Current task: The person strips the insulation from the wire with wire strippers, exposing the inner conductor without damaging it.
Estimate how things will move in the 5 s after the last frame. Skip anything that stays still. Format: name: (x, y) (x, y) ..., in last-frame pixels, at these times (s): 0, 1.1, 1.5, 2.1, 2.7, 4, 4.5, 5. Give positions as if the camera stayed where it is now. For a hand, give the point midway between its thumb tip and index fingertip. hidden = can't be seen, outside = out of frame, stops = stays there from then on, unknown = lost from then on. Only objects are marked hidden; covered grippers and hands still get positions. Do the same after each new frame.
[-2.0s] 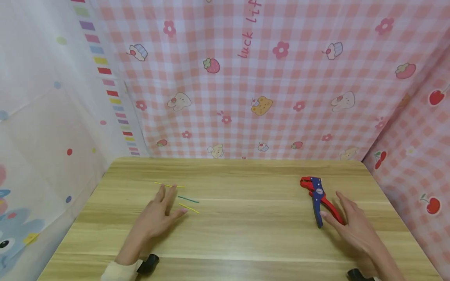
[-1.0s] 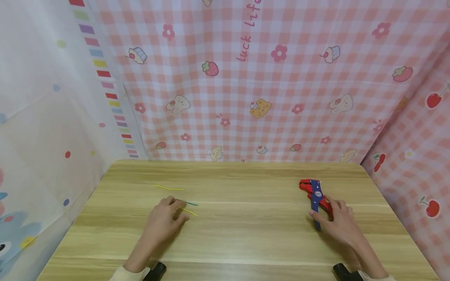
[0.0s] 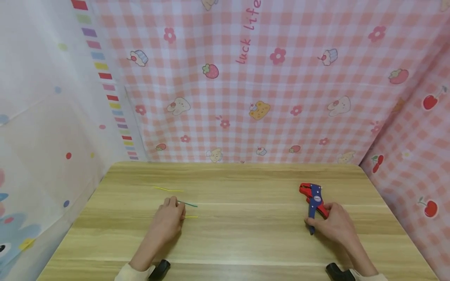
red and blue wire stripper: (316, 201) (319, 205) (321, 203) (324, 204) (323, 204) (304, 208) (294, 209) (284, 210)
short yellow wire: (188, 216) (187, 216) (190, 214) (203, 214) (207, 213) (217, 209) (223, 208) (226, 206)
left hand: (183, 212) (183, 213) (186, 212) (200, 211) (205, 212) (212, 208) (218, 207) (221, 205)
right hand: (310, 209) (308, 210) (306, 208) (303, 206) (302, 209) (285, 213) (277, 216) (267, 218)

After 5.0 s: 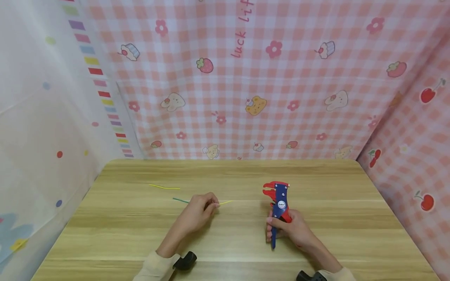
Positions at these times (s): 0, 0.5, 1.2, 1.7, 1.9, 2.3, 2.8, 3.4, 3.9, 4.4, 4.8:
red and blue wire stripper: (281, 207) (270, 209) (265, 212) (262, 215) stops
short yellow wire: (222, 204) (227, 202) (233, 201) stops
left hand: (218, 203) (221, 201) (227, 202) stops
right hand: (264, 215) (253, 217) (251, 221) (248, 226) (248, 226) (248, 227) (249, 227) stops

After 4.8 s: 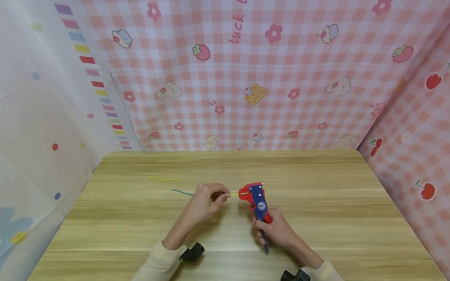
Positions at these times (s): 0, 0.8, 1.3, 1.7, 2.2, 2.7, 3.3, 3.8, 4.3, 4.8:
red and blue wire stripper: (262, 207) (263, 202) (273, 196) (279, 194) (288, 192) (298, 191) stops
short yellow wire: (233, 194) (224, 192) (209, 192) (193, 194) (184, 197) (176, 203) (173, 209) (172, 213) stops
left hand: (228, 193) (220, 190) (211, 186) (199, 187) (188, 193) (181, 200) (177, 204) (181, 194) stops
right hand: (251, 220) (250, 211) (259, 205) (264, 203) (273, 200) (281, 197) stops

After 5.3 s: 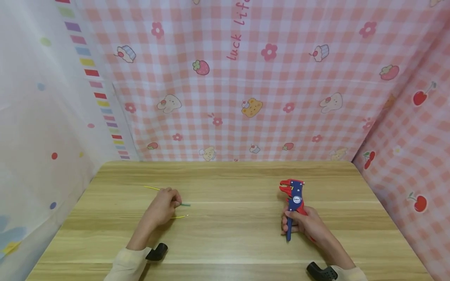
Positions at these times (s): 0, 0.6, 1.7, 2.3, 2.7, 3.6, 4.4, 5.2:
red and blue wire stripper: (296, 201) (294, 202) (286, 201) (278, 201) (272, 202) (264, 204) (259, 208) (257, 213)
green wire: (184, 205) (188, 202) (201, 198) (209, 197) (215, 196) (225, 194) (230, 195) (234, 198)
left hand: (179, 201) (186, 199) (199, 197) (206, 197) (211, 196) (221, 194) (225, 196) (228, 199)
right hand: (279, 208) (278, 208) (271, 209) (264, 210) (258, 212) (251, 216) (247, 219) (246, 223)

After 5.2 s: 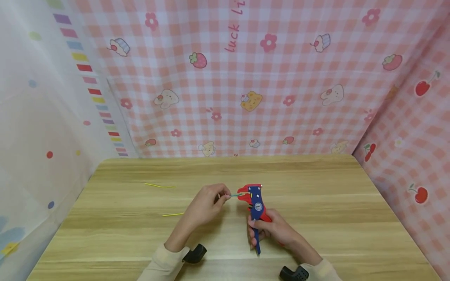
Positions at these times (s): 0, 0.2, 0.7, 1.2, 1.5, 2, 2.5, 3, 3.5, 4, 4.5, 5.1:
red and blue wire stripper: (258, 208) (258, 209) (258, 209) (259, 208) (259, 208) (258, 209) (258, 209) (260, 206) (259, 206) (265, 202) (272, 198) (278, 195)
green wire: (234, 195) (235, 196) (234, 196) (234, 197) (234, 196) (233, 196) (233, 196) (232, 195) (228, 193) (225, 193) (214, 194) (201, 197)
left hand: (229, 195) (229, 195) (229, 195) (229, 196) (230, 197) (229, 196) (229, 196) (227, 196) (225, 195) (221, 193) (211, 195) (199, 197)
right hand: (246, 219) (247, 219) (247, 219) (247, 220) (247, 219) (245, 219) (245, 219) (247, 215) (246, 215) (252, 211) (258, 207) (264, 203)

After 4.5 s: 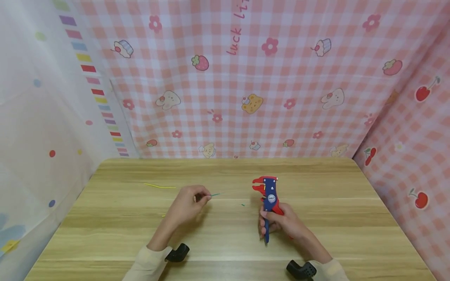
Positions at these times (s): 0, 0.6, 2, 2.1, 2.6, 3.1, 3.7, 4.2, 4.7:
red and blue wire stripper: (271, 200) (278, 197) (290, 193) stops
green wire: (214, 195) (201, 198) (177, 208) (177, 208) (176, 209) stops
long yellow wire: (161, 187) (161, 187) (161, 187) (161, 187) (161, 187) (161, 187) (165, 188) (168, 188) (172, 188)
left hand: (211, 196) (199, 198) (176, 205) (176, 206) (175, 205) (174, 193) (169, 185) stops
right hand: (257, 209) (263, 205) (275, 202) stops

